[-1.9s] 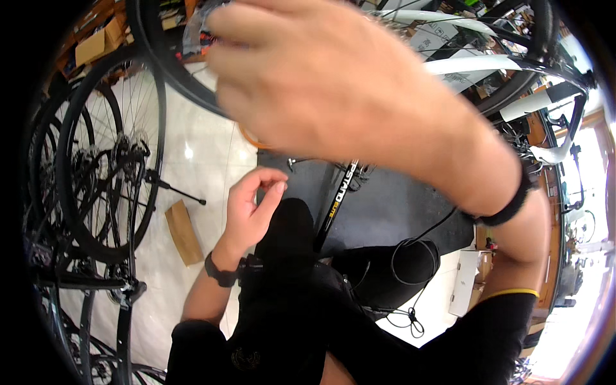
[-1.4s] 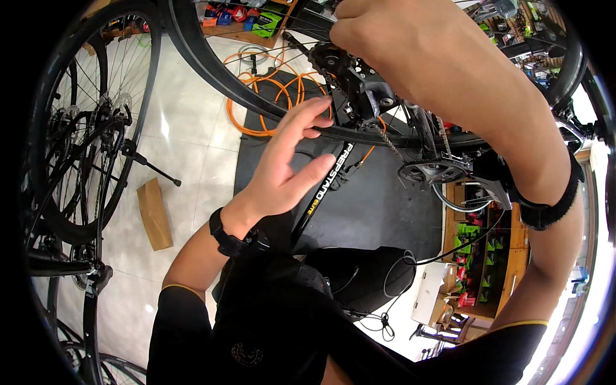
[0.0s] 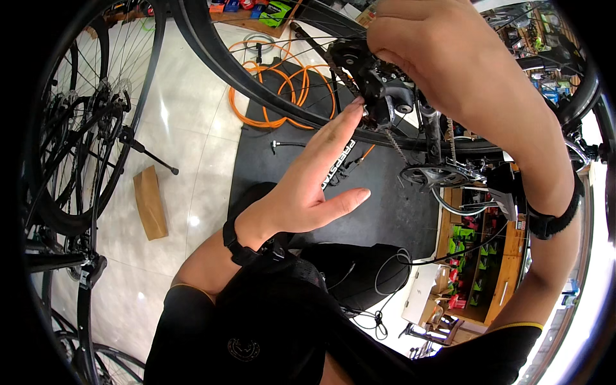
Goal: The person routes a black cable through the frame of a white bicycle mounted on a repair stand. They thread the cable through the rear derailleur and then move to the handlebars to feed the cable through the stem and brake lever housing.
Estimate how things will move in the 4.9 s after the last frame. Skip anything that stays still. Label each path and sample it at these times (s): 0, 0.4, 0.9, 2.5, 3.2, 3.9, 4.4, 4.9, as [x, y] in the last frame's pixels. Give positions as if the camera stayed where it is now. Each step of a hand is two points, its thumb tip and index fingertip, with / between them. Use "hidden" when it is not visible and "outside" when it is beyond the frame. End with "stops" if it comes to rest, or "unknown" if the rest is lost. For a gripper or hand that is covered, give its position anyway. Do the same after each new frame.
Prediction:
short black cable housing: hidden hidden hidden [447, 39] hidden hidden hidden [423, 60]
left hand: [360, 191]/[359, 108] [362, 195]/[360, 109] [362, 195]/[362, 110] [318, 164]/[320, 114] [295, 188]/[296, 150] [272, 193]/[278, 179] [320, 153]/[315, 108] [326, 137]/[331, 113]
right hand: [399, 62]/[409, 52] [389, 68]/[395, 57] [392, 69]/[393, 56] outside [397, 47]/[395, 27] [415, 42]/[396, 29] [451, 38]/[423, 25] [441, 119]/[448, 113]

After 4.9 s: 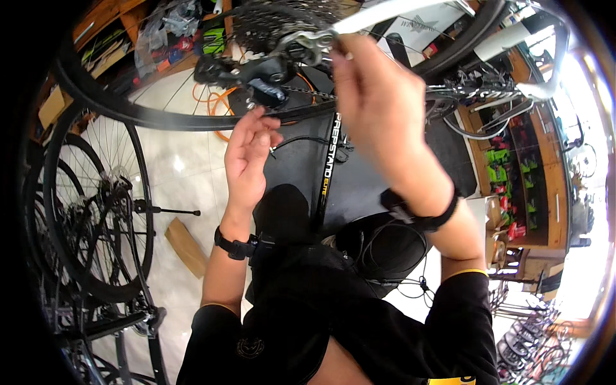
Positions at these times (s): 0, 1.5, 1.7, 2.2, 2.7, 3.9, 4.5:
short black cable housing: [284, 19] [332, 10] [312, 19] [238, 62] [222, 85] [249, 18] [249, 18]
thin steel shift wire: hidden [213, 156] [214, 159] [226, 162] [231, 167] [221, 159] [269, 145]
left hand: [264, 136]/[262, 112] [219, 161]/[223, 153] [220, 162]/[224, 154] [234, 167]/[237, 160] [238, 172]/[242, 164] [225, 166]/[229, 161] [263, 177]/[260, 155]
right hand: [335, 59]/[337, 48] [391, 58]/[371, 51] [376, 64]/[365, 62] [317, 87]/[313, 96] [300, 79]/[298, 91] [273, 138]/[268, 137] [273, 143]/[267, 154]

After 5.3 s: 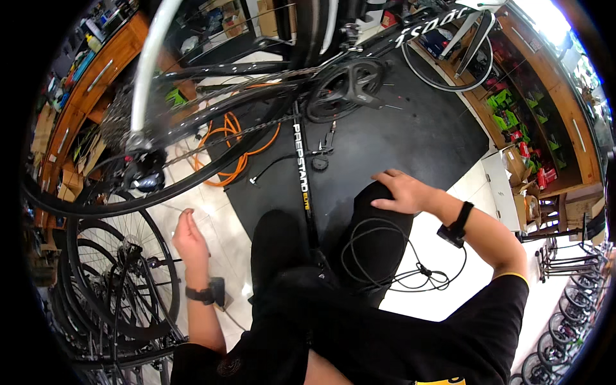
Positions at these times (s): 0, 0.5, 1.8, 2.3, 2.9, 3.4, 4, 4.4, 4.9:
black drop handlebar: hidden hidden outside outside outside outside outside [514, 3] [517, 12]
left hand: [189, 216]/[189, 210] [195, 242]/[194, 247] [529, 87]/[523, 88] [534, 19]/[533, 27] [537, 17]/[524, 15] [543, 24]/[534, 19] [550, 29]/[534, 17] [567, 52]/[557, 42] unknown
right hand: [376, 202]/[377, 180] [388, 195]/[396, 199] [585, 200]/[581, 199] [585, 116]/[584, 120] [560, 75]/[558, 75] [566, 78]/[563, 76] [573, 67]/[568, 63] [534, 12]/[529, 11] outside

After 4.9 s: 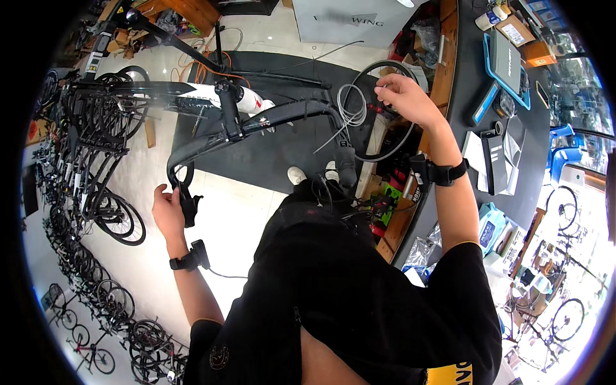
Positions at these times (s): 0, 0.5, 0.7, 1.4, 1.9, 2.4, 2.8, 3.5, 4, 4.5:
black drop handlebar: [236, 131] [235, 146] [227, 143] [235, 123] [235, 127] stops
long thin black cable: [327, 53] [327, 53] [327, 53] [321, 53] [348, 28] [306, 72] [308, 73] [323, 42] [330, 13] outside
left hand: [175, 190]/[166, 186] [172, 189]/[162, 186] [191, 186]/[169, 178] [281, 154]/[270, 123] [285, 153]/[272, 121] [285, 155]/[270, 125] [287, 150]/[273, 119] [289, 146]/[274, 113] [283, 121]/[275, 101] [300, 68]/[291, 42]
right hand: [378, 90]/[378, 88] [353, 71]/[356, 79] [316, 60]/[316, 73] [347, 38]/[345, 35] [367, 7]/[365, 6] [299, 86]/[290, 89] [301, 99]/[291, 107] [307, 76]/[304, 82] [331, 13]/[329, 22] [289, 43]/[293, 42]

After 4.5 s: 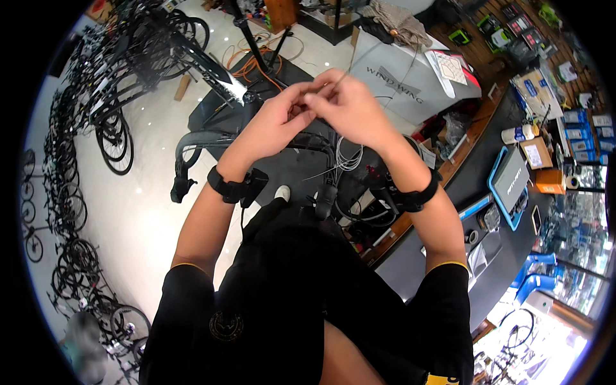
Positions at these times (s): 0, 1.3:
long thin black cable: [351, 65] [341, 85]
left hand: [314, 117]/[319, 91] [281, 112]/[305, 98]
right hand: [313, 94]/[319, 93] [335, 133]/[334, 129]

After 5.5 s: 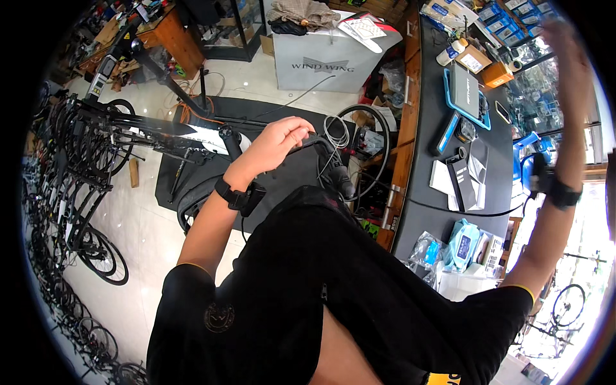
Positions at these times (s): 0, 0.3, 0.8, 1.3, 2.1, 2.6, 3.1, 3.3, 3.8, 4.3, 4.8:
long thin black cable: [385, 101] [317, 107] [308, 113] [305, 115] [311, 122] [328, 135] [323, 130] [347, 120] [344, 108] [328, 114] [317, 118]
left hand: [306, 130]/[310, 134] [292, 119]/[297, 123] [281, 118]/[285, 123] [283, 117]/[286, 124] [305, 128]/[302, 132] [316, 134]/[313, 135] [314, 128]/[309, 131] [300, 119]/[297, 124] [303, 117]/[300, 122] [305, 118]/[301, 126] [309, 120]/[304, 125]

